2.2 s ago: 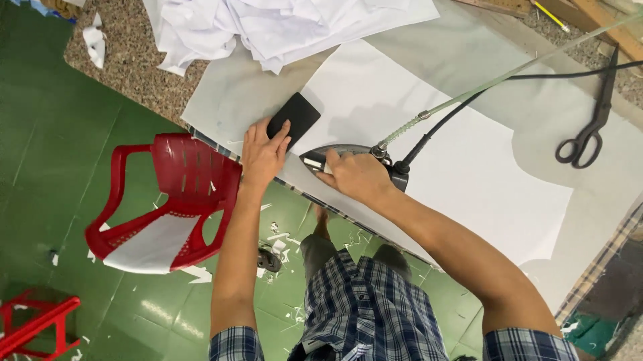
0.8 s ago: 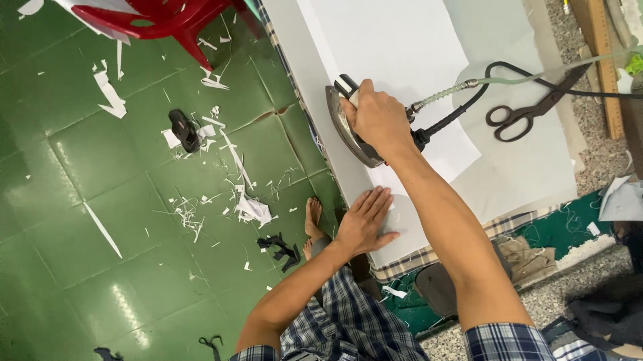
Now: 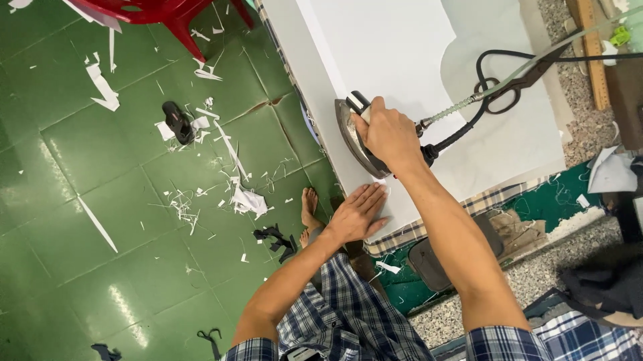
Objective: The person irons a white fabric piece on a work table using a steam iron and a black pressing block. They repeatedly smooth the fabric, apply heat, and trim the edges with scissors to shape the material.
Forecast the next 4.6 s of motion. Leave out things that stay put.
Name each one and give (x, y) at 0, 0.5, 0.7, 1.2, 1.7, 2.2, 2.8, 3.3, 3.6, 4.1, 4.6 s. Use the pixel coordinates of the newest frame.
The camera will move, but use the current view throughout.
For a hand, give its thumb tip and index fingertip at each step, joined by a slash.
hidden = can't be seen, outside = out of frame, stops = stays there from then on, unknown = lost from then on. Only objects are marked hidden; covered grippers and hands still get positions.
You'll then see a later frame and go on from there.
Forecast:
steam iron: (376, 136) (380, 147) (382, 145) (381, 166) (375, 191) (378, 226) (425, 217) outside outside (405, 45) (394, 166)
black pressing block: hidden hidden outside outside outside (365, 131) (377, 139) outside outside outside (359, 66)
left hand: (389, 220)/(387, 196) (336, 173)/(333, 162) (315, 110)/(315, 101) outside outside (345, 140)/(373, 138) (359, 147)/(387, 146) outside outside outside (340, 71)/(368, 74)
right hand: (353, 117)/(375, 123) (359, 129)/(381, 130) (363, 126)/(380, 115) (375, 153)/(385, 151) (377, 189)/(384, 186) (378, 226)/(392, 221) (440, 196)/(458, 214) outside outside outside/(432, 26) (431, 145)/(417, 167)

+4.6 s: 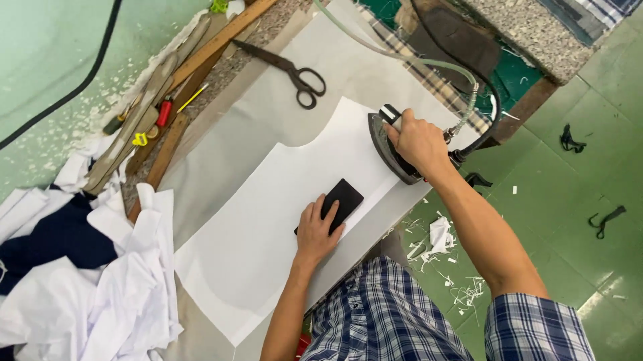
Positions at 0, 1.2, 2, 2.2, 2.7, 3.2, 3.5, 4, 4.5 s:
steam iron: (402, 146) (461, 41) (467, 55) stops
black pressing block: (332, 209) (405, 128) (243, 296) (219, 332) (193, 359) (193, 359) (194, 359) (204, 349) (332, 189)
large tailor scissors: (289, 72) (289, 72) (287, 71) (265, 134) (281, 355) outside (282, 357) (420, 259) (458, 210)
left hand: (341, 222)/(338, 200) (421, 139)/(411, 120) (260, 290)/(236, 289) (235, 324)/(211, 327) (231, 347)/(186, 355) (233, 348)/(187, 355) (231, 349)/(187, 355) (225, 345)/(197, 347) (344, 198)/(332, 179)
right hand: (385, 130)/(406, 133) (478, 45)/(479, 21) (299, 97)/(301, 73) (284, 168)/(288, 153) outside outside outside (424, 288)/(423, 286) (466, 234)/(471, 246)

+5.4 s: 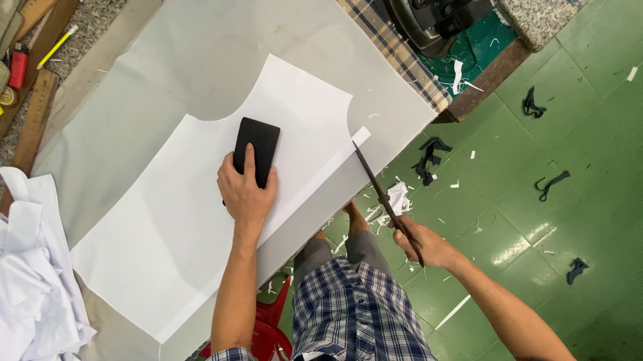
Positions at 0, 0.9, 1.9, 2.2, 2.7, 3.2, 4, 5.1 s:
large tailor scissors: (387, 204) (385, 204) (377, 202) (374, 203) (381, 196) (371, 197) (364, 193) (350, 196)
right hand: (394, 230)/(391, 234) (388, 236)/(393, 236) (377, 233)/(383, 234) (374, 229)/(381, 237) (382, 222)/(389, 233) (369, 224)/(375, 232) (360, 219)/(364, 233) (337, 218)/(336, 229)

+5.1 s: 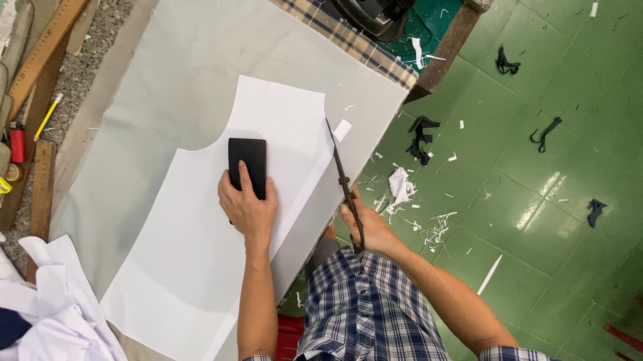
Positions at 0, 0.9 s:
large tailor scissors: (345, 183) (379, 136)
right hand: (337, 206)/(340, 218) (370, 175)/(370, 173)

